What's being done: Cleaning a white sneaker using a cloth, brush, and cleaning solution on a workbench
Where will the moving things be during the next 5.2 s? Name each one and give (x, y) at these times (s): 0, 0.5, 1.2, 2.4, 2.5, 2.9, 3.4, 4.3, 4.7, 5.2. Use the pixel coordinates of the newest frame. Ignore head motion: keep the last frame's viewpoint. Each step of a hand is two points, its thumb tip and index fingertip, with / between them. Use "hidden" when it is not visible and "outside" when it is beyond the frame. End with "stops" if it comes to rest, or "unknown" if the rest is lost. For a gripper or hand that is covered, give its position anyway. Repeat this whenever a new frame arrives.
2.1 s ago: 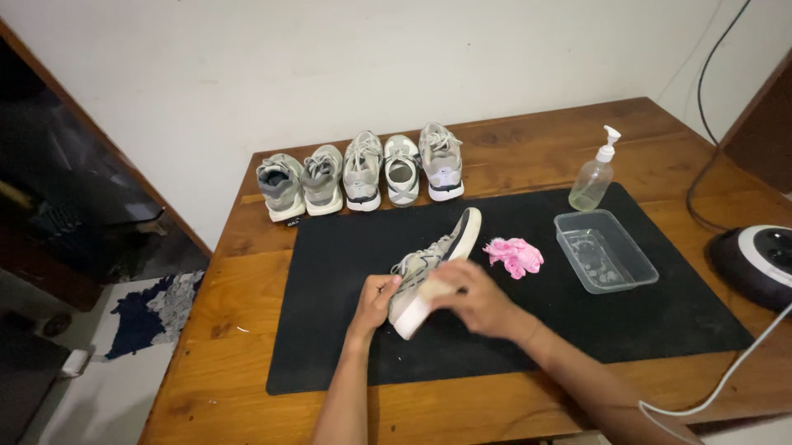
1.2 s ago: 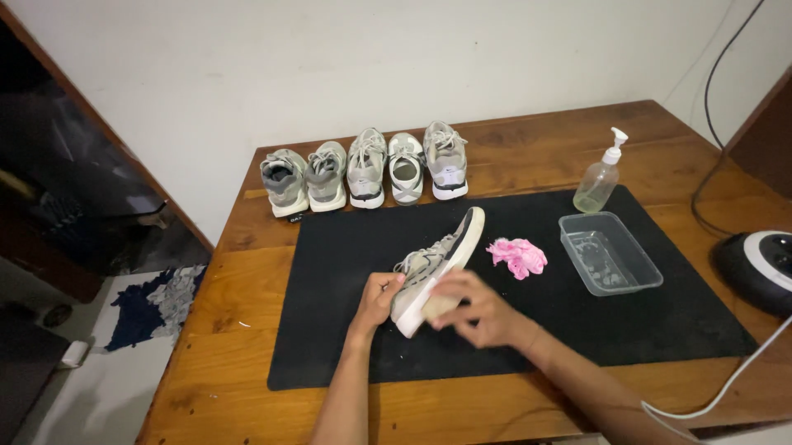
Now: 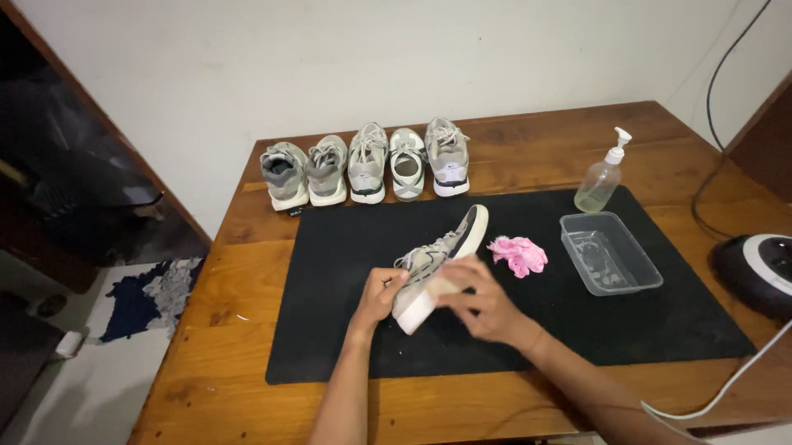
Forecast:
small wooden brush: (445, 286) (442, 293) (427, 313) (450, 281) (442, 296) (453, 275) (452, 275) (440, 289) (425, 319) (428, 312)
right hand: (447, 303)/(435, 303) (446, 311)/(434, 313) (434, 330)/(422, 331) (452, 299)/(438, 298) (445, 314)/(431, 313) (456, 293)/(441, 292) (455, 294)/(440, 292) (446, 305)/(432, 309) (434, 331)/(418, 334) (435, 324)/(421, 325)

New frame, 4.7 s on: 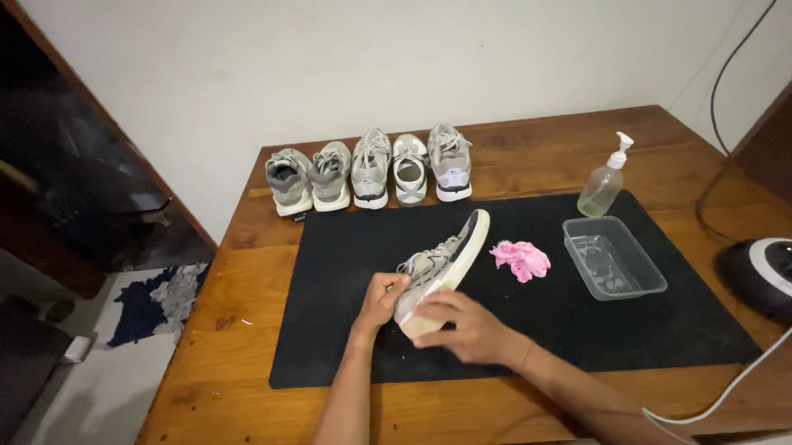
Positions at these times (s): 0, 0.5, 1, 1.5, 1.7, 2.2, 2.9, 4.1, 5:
small wooden brush: (424, 324) (427, 316) (421, 325) (424, 322) (454, 279) (452, 290) (429, 324) (438, 299) (432, 326)
right hand: (434, 336)/(418, 338) (435, 328)/(421, 330) (429, 335)/(415, 340) (430, 336)/(418, 338) (454, 299)/(442, 298) (453, 311)/(443, 310) (434, 338)/(425, 339) (442, 318)/(428, 320) (442, 335)/(428, 343)

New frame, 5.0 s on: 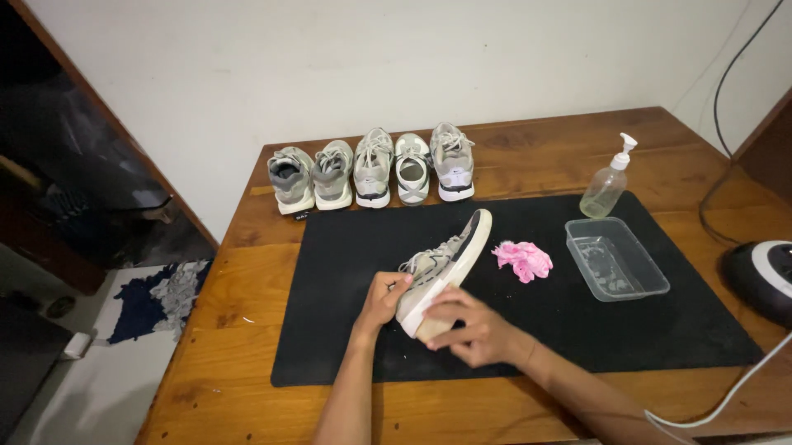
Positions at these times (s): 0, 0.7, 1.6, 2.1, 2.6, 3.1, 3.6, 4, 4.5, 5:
small wooden brush: (434, 326) (457, 279) (444, 290) (440, 296) (439, 299) (435, 303) (433, 309) (423, 322) (432, 309) (435, 304)
left hand: (411, 278)/(411, 292) (412, 278)/(412, 294) (410, 279)/(404, 297) (408, 280)/(405, 297) (406, 279)/(403, 297) (408, 279)/(402, 298) (409, 278)/(394, 298) (409, 280)/(399, 300) stops
right hand: (445, 336)/(430, 344) (461, 297)/(448, 298) (448, 305)/(432, 306) (450, 311)/(433, 314) (447, 312)/(431, 316) (448, 316)/(431, 319) (446, 318)/(427, 326) (437, 333)/(418, 336) (444, 322)/(425, 323) (447, 320)/(428, 321)

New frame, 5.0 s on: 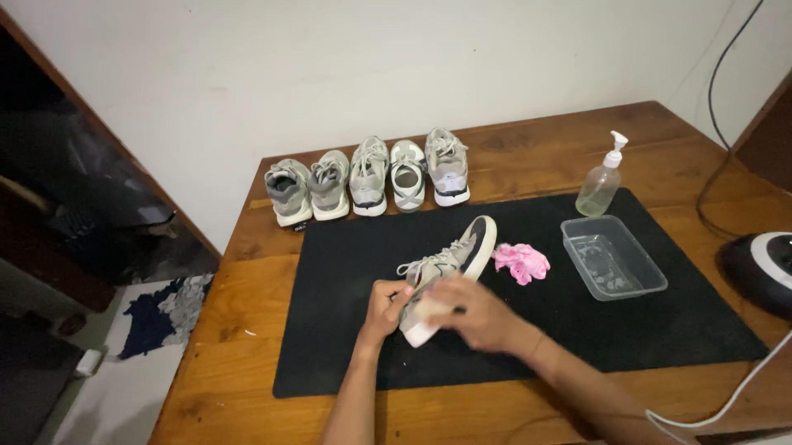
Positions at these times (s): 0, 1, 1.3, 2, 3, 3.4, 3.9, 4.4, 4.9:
small wooden brush: (433, 308) (421, 332) (445, 299) (421, 335) (433, 331) (455, 298) (455, 303) stops
right hand: (446, 323)/(428, 325) (440, 333)/(418, 346) (451, 312)/(436, 313) (436, 341)/(419, 348) (446, 345)/(432, 348) (462, 312)/(450, 316) (461, 315)/(451, 319) stops

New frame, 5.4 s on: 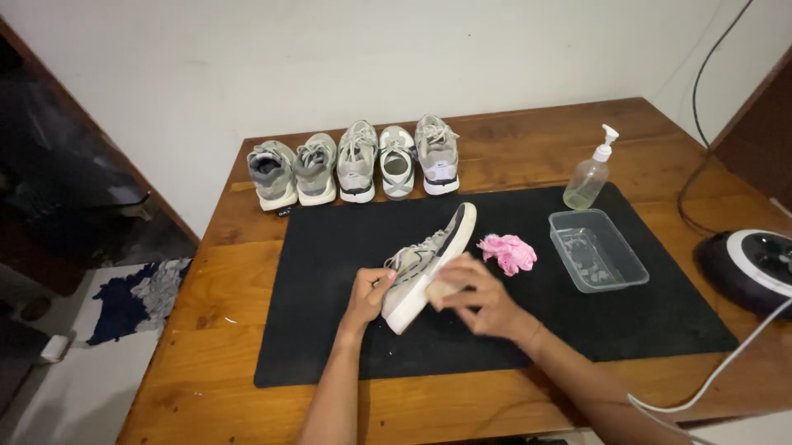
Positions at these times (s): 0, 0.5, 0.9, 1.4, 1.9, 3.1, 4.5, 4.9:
small wooden brush: (443, 289) (441, 285) (440, 284) (444, 276) (442, 280) (424, 304) (434, 288) (442, 282)
right hand: (448, 303)/(438, 306) (446, 299)/(436, 301) (442, 299)/(432, 301) (447, 292)/(437, 291) (445, 296)/(433, 295) (431, 317)/(421, 319) (438, 303)/(426, 304) (445, 295)/(435, 295)

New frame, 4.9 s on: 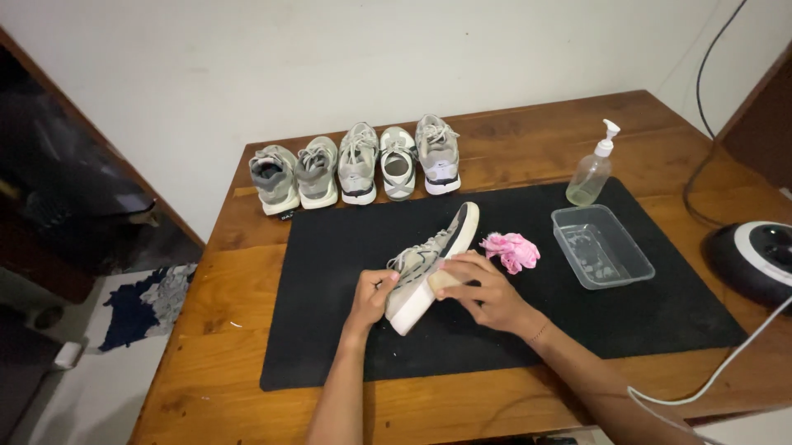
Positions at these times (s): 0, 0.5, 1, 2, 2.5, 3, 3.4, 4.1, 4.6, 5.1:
small wooden brush: (444, 282) (443, 280) (441, 285) (434, 295) (436, 292) (438, 288) (442, 281) (430, 303) stops
right hand: (448, 295)/(437, 295) (447, 296)/(435, 296) (445, 299)/(434, 299) (438, 311)/(427, 311) (441, 306)/(431, 308) (441, 303)/(431, 303) (445, 296)/(435, 296) (434, 318)/(425, 318) stops

